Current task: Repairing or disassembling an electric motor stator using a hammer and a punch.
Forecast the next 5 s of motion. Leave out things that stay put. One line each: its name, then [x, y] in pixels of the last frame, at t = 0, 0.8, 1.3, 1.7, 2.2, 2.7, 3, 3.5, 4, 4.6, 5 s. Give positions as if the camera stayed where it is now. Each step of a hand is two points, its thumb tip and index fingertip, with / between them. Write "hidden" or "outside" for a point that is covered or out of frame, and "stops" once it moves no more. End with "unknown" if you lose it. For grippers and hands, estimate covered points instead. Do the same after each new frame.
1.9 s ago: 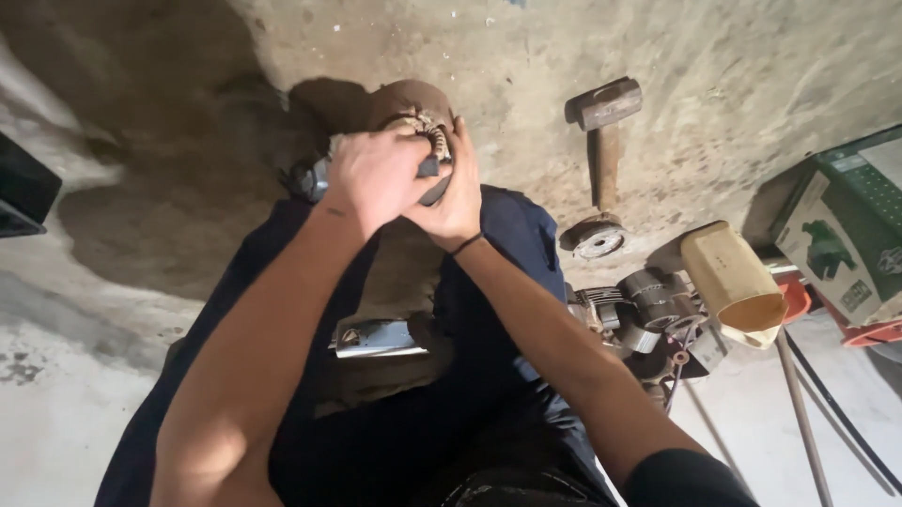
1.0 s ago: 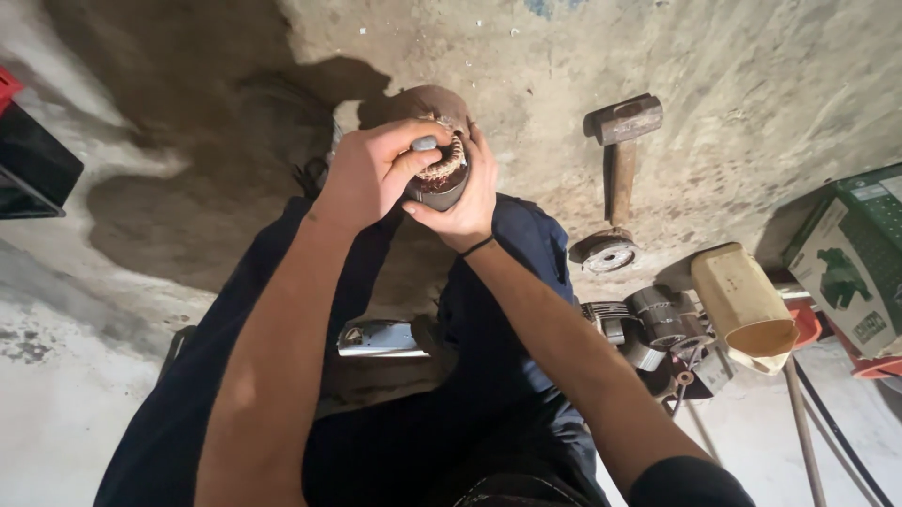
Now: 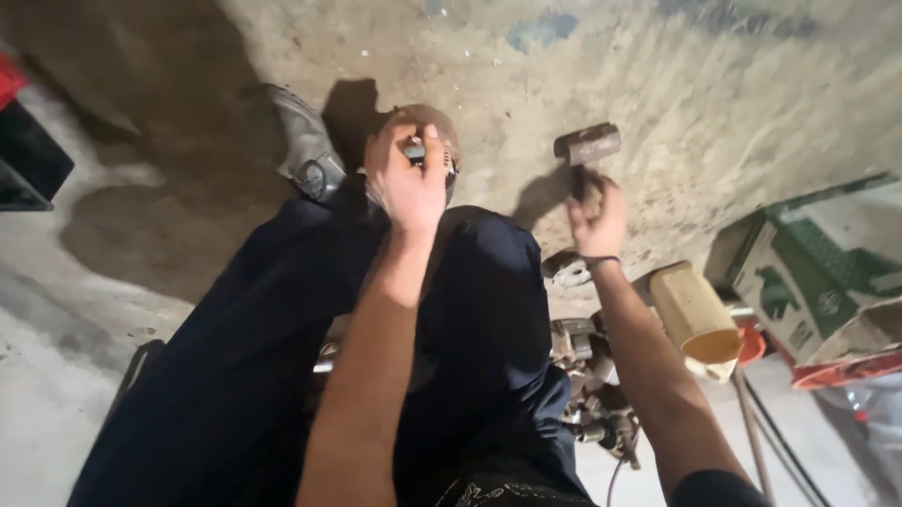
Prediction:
wooden-handled club hammer: [589, 175] [587, 181] [784, 243] [738, 66] outside outside [559, 202] [570, 203] [609, 162] [604, 170] [579, 138]
steel punch: [414, 149] [428, 149] [448, 157] [440, 142] [443, 151] [434, 155] [446, 162] [451, 180] [424, 157] [410, 174] hidden
small copper-wound motor stator: [430, 166] [430, 166] [430, 166] [430, 166] [430, 166] [430, 166] [430, 166] [430, 166] [430, 166] [430, 166] [458, 164]
left hand: [432, 127]/[417, 128] [428, 137]/[418, 130] [444, 140]/[433, 129] [435, 132]/[429, 132] [434, 133]/[425, 131] [430, 141]/[427, 149] [435, 142]/[429, 145] [448, 167]/[443, 167] [450, 143]/[450, 154] [441, 168]/[421, 162] [462, 199]/[436, 162]
right hand: [565, 201]/[591, 171] [584, 227]/[597, 198] [624, 236]/[648, 199] [690, 151]/[692, 100] [556, 206]/[581, 164] [592, 193]/[597, 157] [556, 221]/[568, 198] [552, 220]/[566, 213] [589, 191]/[594, 198] [597, 186]/[596, 190] [530, 209]/[551, 162]

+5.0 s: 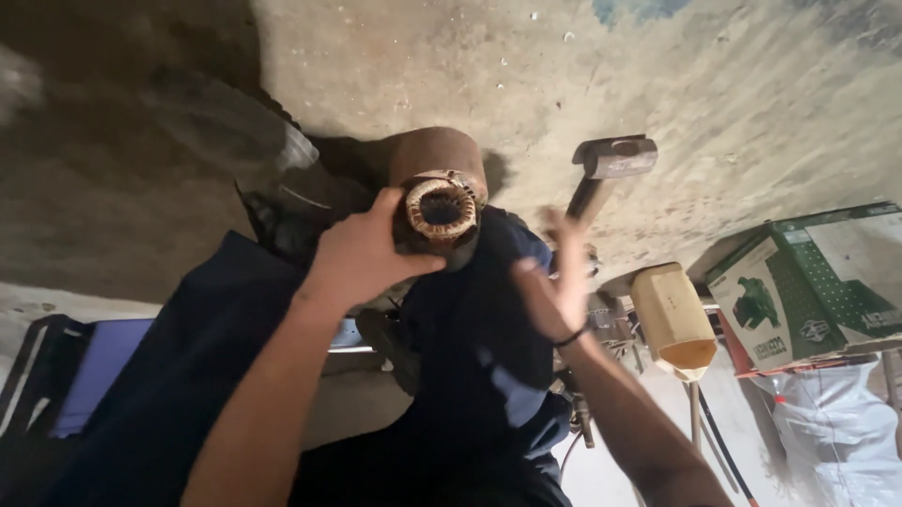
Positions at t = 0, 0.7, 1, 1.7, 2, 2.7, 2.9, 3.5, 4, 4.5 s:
steel punch: hidden hidden hidden hidden hidden [346, 208] [289, 187] [339, 225] [366, 212] [385, 227]
small copper-wound motor stator: [441, 217] [431, 193] [429, 193] [438, 212] [445, 235] [404, 171] [403, 164] [405, 164] [407, 179] [415, 171]
left hand: [441, 266]/[412, 200] [440, 248]/[396, 167] [443, 243]/[404, 164] [442, 256]/[405, 187] [437, 282]/[401, 215] [382, 230]/[352, 157] [316, 196]/[294, 149] [404, 207]/[396, 156] [409, 190]/[409, 169] [423, 196]/[409, 181]
right hand: [521, 265]/[554, 211] [406, 242]/[483, 177] [412, 237]/[480, 174] [428, 247]/[484, 185] [429, 267]/[494, 215] [384, 229]/[448, 165] [384, 233]/[448, 157] [380, 232]/[448, 162] [374, 228]/[442, 169] [403, 201]/[442, 165]

